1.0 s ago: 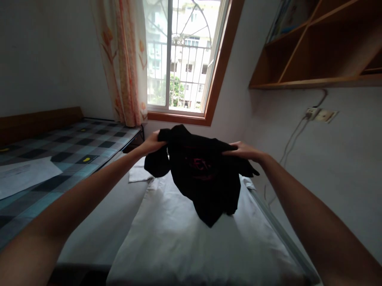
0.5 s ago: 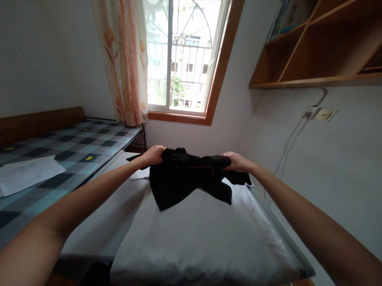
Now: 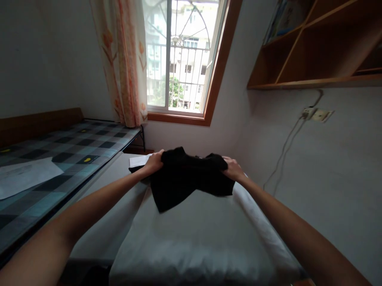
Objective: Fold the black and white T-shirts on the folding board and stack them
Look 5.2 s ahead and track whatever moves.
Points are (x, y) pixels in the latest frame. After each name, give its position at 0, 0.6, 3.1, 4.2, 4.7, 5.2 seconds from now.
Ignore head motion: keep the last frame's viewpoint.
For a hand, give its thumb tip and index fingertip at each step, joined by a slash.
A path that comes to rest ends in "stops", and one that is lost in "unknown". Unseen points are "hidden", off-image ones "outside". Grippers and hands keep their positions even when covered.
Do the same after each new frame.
black T-shirt with pink lettering: (191, 175) (209, 175) (207, 216) (197, 201) (195, 209) (195, 208)
left hand: (164, 161)/(168, 154) (155, 136)/(158, 131) (162, 144)/(161, 150) (155, 129)/(153, 126) (152, 158)/(149, 157) (153, 147)/(151, 146)
right hand: (221, 169)/(218, 162) (253, 155)/(241, 152) (256, 167)/(239, 154) (231, 137)/(235, 131) (231, 164)/(232, 161) (241, 147)/(240, 147)

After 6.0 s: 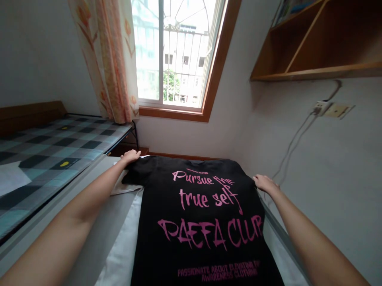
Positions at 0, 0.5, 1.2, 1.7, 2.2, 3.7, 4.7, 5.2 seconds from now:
black T-shirt with pink lettering: (203, 224) (202, 224) (201, 227) (205, 234) (203, 246) (208, 243) (205, 253) (203, 238)
right hand: (252, 177)/(253, 180) (215, 175)/(216, 170) (218, 180)/(218, 177) (252, 215)/(262, 226) (250, 225)/(247, 216) (301, 249)/(275, 222) (299, 250)/(320, 260) (221, 203)/(222, 188)

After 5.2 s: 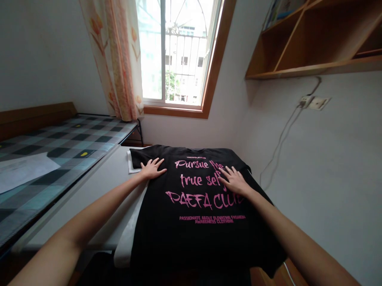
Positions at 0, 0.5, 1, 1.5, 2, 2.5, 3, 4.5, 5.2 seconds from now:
black T-shirt with pink lettering: (203, 203) (190, 205) (180, 200) (180, 200) (183, 200) (181, 201) (180, 210) (182, 221) (177, 204)
white T-shirt: (127, 237) (110, 242) (90, 247) (126, 178) (125, 180) (126, 179) (117, 174) (112, 183) (126, 161)
left hand: (167, 169)/(165, 160) (155, 171)/(153, 161) (160, 161)/(156, 154) (164, 164)/(162, 157) (164, 165)/(162, 158) (164, 165)/(162, 158) (163, 172)/(162, 163) (165, 178)/(159, 167) (168, 164)/(165, 155)
right hand: (217, 178)/(218, 169) (204, 179)/(207, 170) (190, 164)/(197, 161) (193, 162)/(194, 160) (222, 176)/(220, 176) (189, 163)/(193, 158) unknown

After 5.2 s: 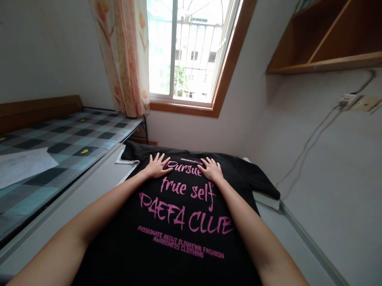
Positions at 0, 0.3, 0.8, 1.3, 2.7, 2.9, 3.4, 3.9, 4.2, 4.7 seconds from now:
black T-shirt with pink lettering: (182, 218) (182, 213) (183, 211) (174, 206) (157, 196) (157, 196) (155, 199) (157, 198) (166, 179) (167, 175)
white T-shirt: (127, 164) (59, 240) (93, 209) (70, 193) (83, 190) (82, 192) (81, 194) (82, 183) (192, 258) (188, 239)
left hand: (173, 169)/(170, 158) (173, 163)/(172, 157) (156, 191)/(152, 176) (154, 176)/(157, 165) (150, 178)/(152, 168) (156, 187)/(155, 174) (157, 189)/(159, 174) (157, 189)/(156, 174) (163, 167)/(159, 156) (162, 171)/(157, 161)
right hand: (198, 165)/(202, 159) (199, 163)/(203, 157) (208, 172)/(208, 164) (211, 178)/(214, 170) (215, 202)/(217, 190) (212, 195)/(213, 181) (214, 213)/(219, 196) (213, 213)/(219, 196) (209, 186)/(214, 175) (209, 180)/(214, 171)

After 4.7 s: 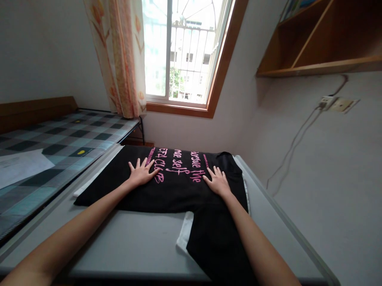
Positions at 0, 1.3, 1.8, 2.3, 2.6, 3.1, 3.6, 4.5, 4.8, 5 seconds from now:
black T-shirt with pink lettering: (164, 173) (158, 181) (158, 174) (159, 175) (159, 174) (159, 175) (158, 174) (156, 171) stops
white T-shirt: (185, 231) (183, 255) (181, 235) (181, 235) (180, 236) (181, 237) (181, 235) (172, 223) stops
left hand: (159, 169)/(154, 160) (147, 181)/(144, 170) (150, 172)/(148, 163) (145, 171)/(143, 163) (144, 172)/(143, 163) (145, 172)/(143, 164) (138, 170)/(134, 161) (136, 164)/(137, 159) (146, 174)/(148, 163) (146, 174)/(148, 164)
right hand: (204, 176)/(208, 168) (200, 185)/(204, 175) (199, 177)/(203, 169) (213, 177)/(217, 169) unknown

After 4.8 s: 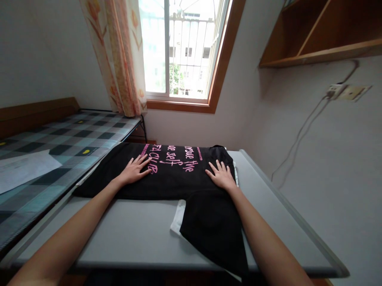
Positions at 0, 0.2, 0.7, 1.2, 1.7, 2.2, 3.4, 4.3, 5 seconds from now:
black T-shirt with pink lettering: (161, 167) (161, 167) (159, 171) (158, 169) (156, 174) (157, 171) (157, 169) (159, 167) (161, 165)
white T-shirt: (178, 217) (177, 217) (171, 226) (174, 225) (174, 239) (175, 230) (175, 224) (177, 215) (176, 211)
left hand: (151, 170)/(152, 159) (151, 170)/(152, 160) (147, 175)/(150, 164) (145, 168)/(144, 158) unknown
right hand: (206, 171)/(210, 163) (206, 171)/(210, 163) (206, 177)/(210, 168) (205, 171)/(209, 163) (207, 178)/(210, 168) (205, 174)/(208, 165) (217, 172)/(218, 166) (206, 171)/(211, 163) (215, 165)/(212, 163)

